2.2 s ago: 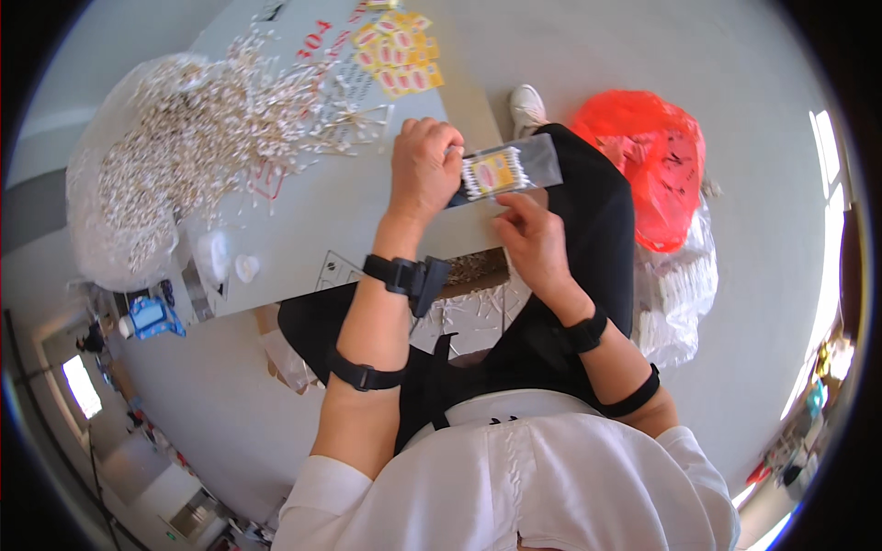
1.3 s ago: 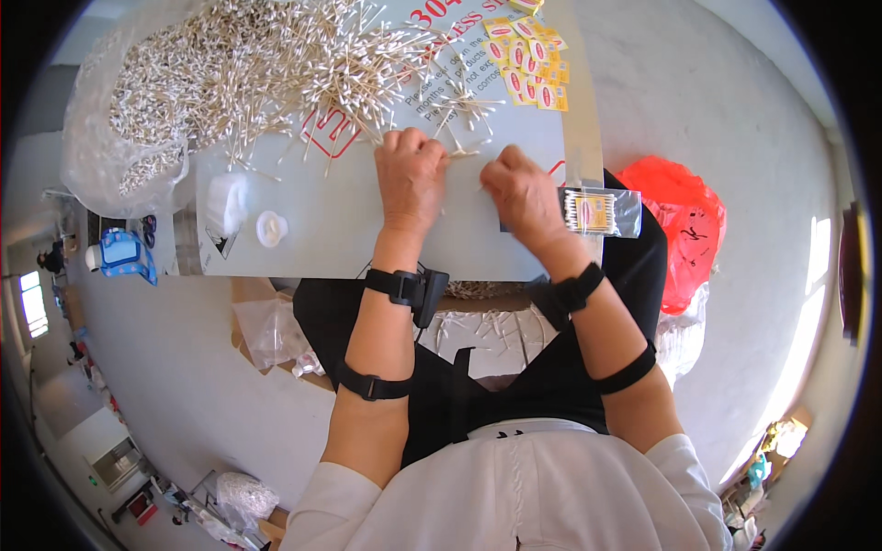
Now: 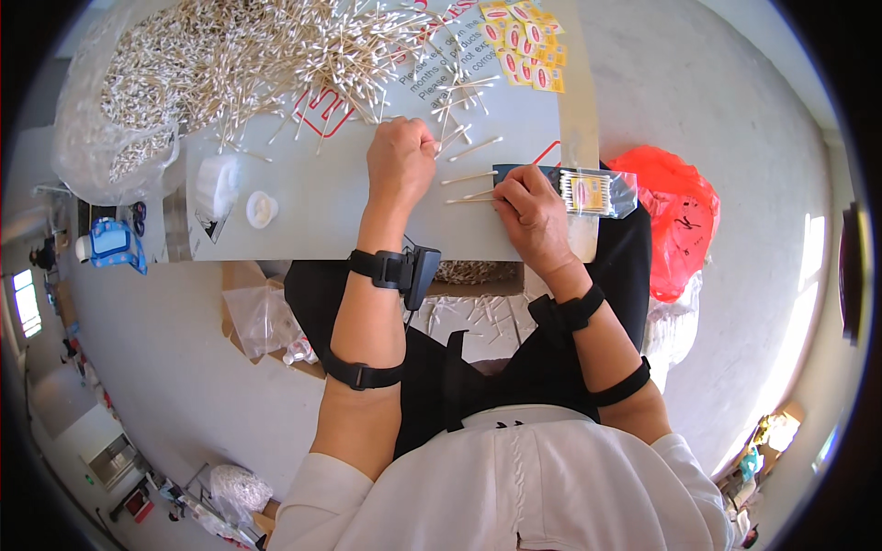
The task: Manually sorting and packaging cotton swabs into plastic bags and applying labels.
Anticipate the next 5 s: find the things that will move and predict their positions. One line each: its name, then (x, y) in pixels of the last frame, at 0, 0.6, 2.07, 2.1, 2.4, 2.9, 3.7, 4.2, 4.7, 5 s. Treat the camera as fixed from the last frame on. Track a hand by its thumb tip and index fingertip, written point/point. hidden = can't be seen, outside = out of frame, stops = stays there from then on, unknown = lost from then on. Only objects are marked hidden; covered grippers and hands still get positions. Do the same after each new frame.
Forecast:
bunch of cotton swabs: (471, 193) (476, 190) (480, 183) (479, 184) (495, 178) (504, 174) (495, 186) stops
left hand: (436, 147)/(429, 147) (444, 131)/(465, 121) (439, 146)/(437, 139) (443, 143)/(441, 137) (486, 160)/(480, 124) (506, 197)/(478, 139) (451, 136)/(454, 110) (489, 178)/(469, 126) (471, 137)/(454, 117) (479, 90)/(453, 76)
right hand: (502, 203)/(503, 196) (498, 205)/(503, 189) (507, 178)/(517, 151) (511, 173)/(521, 148) (534, 147)/(534, 126) (548, 153)/(531, 129) (539, 144)/(518, 126) (554, 169)/(541, 145) (555, 158)/(541, 137) (540, 159)/(531, 143)

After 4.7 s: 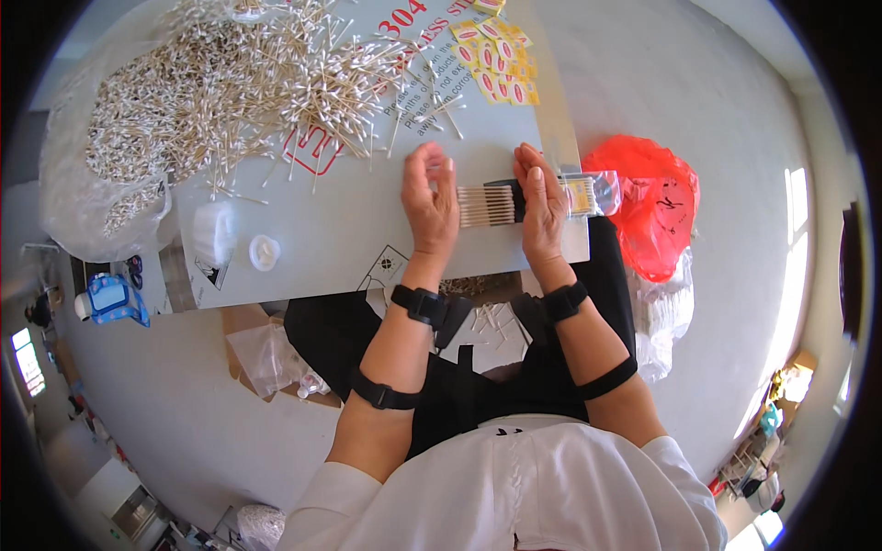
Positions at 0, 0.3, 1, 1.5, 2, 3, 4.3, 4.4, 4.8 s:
bunch of cotton swabs: (487, 205) (485, 204) (485, 204) (485, 204) (496, 201) (493, 211) (496, 211) (498, 209) (510, 210)
left hand: (456, 159)/(436, 141) (455, 111)/(429, 101) (420, 130)/(419, 126) (435, 102)/(429, 97) (490, 199)/(474, 149) (464, 162)/(467, 159) (462, 166)/(464, 163) (465, 171)/(468, 169) (465, 182)/(453, 150)
right hand: (537, 167)/(520, 148) (523, 171)/(512, 156) (518, 172)/(508, 158) (518, 173)/(508, 159) (539, 172)/(525, 157) (526, 182)/(520, 166) (533, 175)/(519, 154) (535, 176)/(520, 155) (525, 178)/(514, 157)

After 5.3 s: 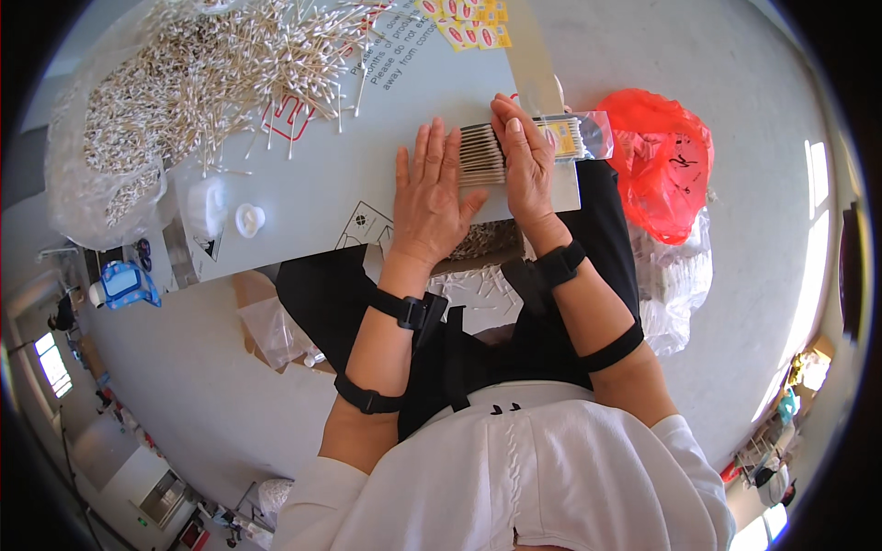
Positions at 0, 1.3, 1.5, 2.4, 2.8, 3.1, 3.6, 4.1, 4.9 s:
left hand: (480, 185)/(448, 126) (488, 202)/(455, 135) unknown
right hand: (515, 119)/(496, 100) (507, 171)/(505, 166) (505, 173)/(503, 171) (502, 166)/(500, 160) (498, 166)/(494, 160) (498, 156)/(496, 148) (495, 158)/(493, 154) (492, 138)/(489, 134) (489, 118)/(487, 106)

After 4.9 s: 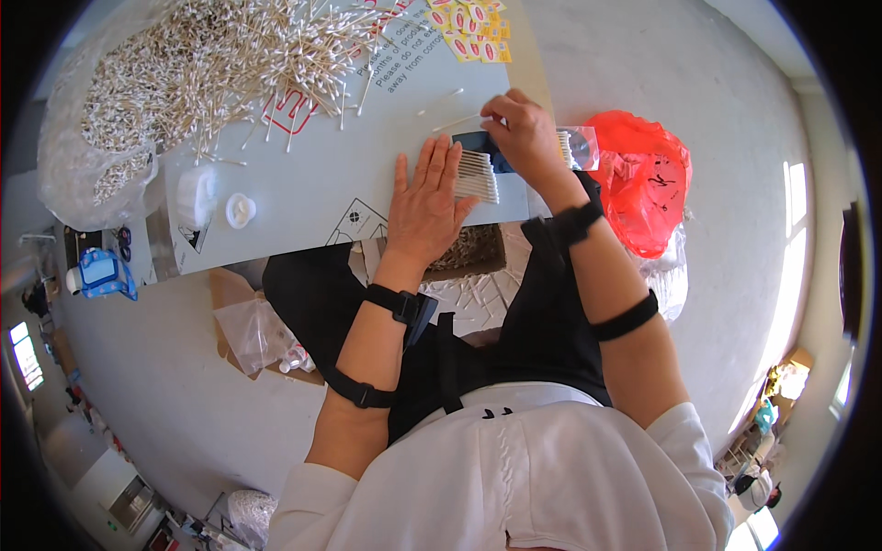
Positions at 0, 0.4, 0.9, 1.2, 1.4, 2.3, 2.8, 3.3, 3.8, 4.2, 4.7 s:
clear plastic swab bag with yellow label: (575, 147) (575, 147) (575, 147) (575, 147) (570, 151) hidden hidden hidden (606, 147) (603, 145) (615, 141)
dark flat guide strip: (480, 146) (480, 146) (480, 146) (480, 146) (503, 150) hidden hidden (536, 142) stops
bunch of cotton swabs: (473, 176) (472, 170) (473, 161) (485, 155) (493, 151) (501, 150) (505, 149) (512, 149) (512, 150) (511, 150) (523, 150)
right hand: (485, 129)/(485, 117) (488, 200)/(481, 161) (497, 186)/(479, 155) (516, 174)/(513, 132) (532, 167)/(552, 120) unknown

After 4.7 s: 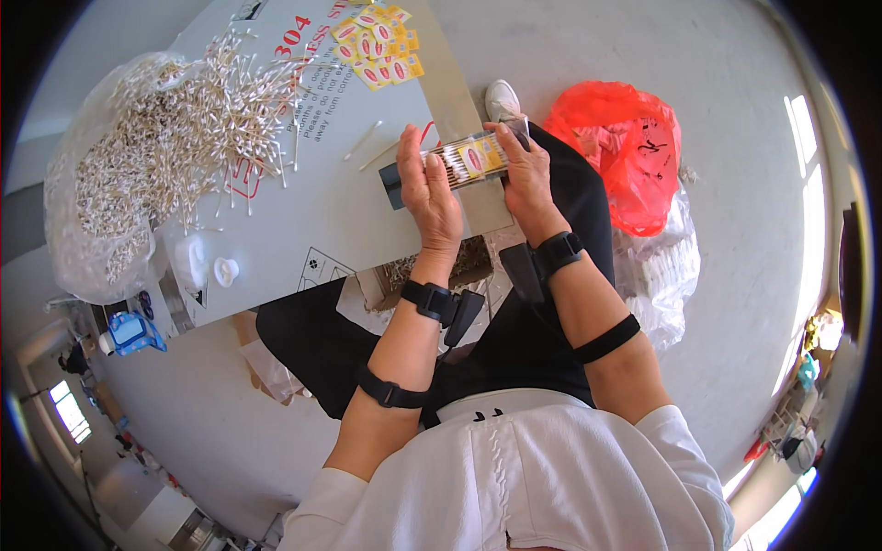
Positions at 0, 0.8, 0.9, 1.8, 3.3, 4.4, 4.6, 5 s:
bunch of cotton swabs: (456, 164) (471, 157) (472, 157) (476, 160) (462, 159) (464, 161) stops
left hand: (432, 154)/(414, 126) (456, 149)/(441, 120) (462, 145)/(449, 117) (471, 128)/(472, 132) (485, 191)/(427, 143) unknown
right hand: (500, 124)/(487, 126) (500, 124)/(485, 127) (498, 124)/(484, 127) (488, 190)/(490, 180) (508, 141)/(509, 156) (501, 152)/(510, 163) (504, 142)/(506, 150) (492, 133)/(493, 135)

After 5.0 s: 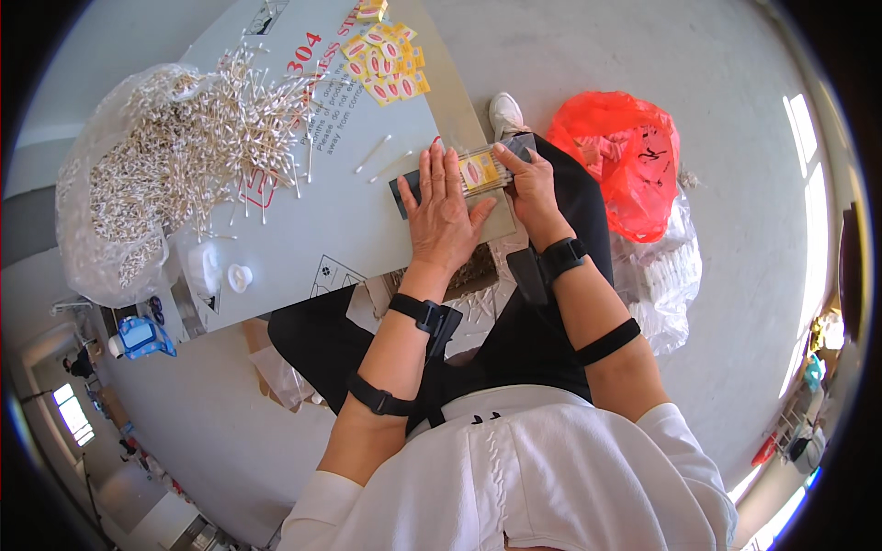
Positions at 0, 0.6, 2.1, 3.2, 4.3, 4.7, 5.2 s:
clear plastic swab bag with yellow label: (489, 167) (509, 163) (492, 166) stops
left hand: (491, 199)/(445, 150) (376, 201)/(355, 179) (364, 193)/(368, 186) (367, 197)/(363, 193) (352, 179)/(351, 173) (365, 199)/(359, 188) (363, 192)/(360, 192)
right hand: (494, 145)/(496, 147) (460, 169)/(460, 150) (399, 212)/(397, 203) (396, 210)/(390, 169) (399, 210)/(392, 173) (410, 200)/(400, 172) (412, 196)/(404, 173)

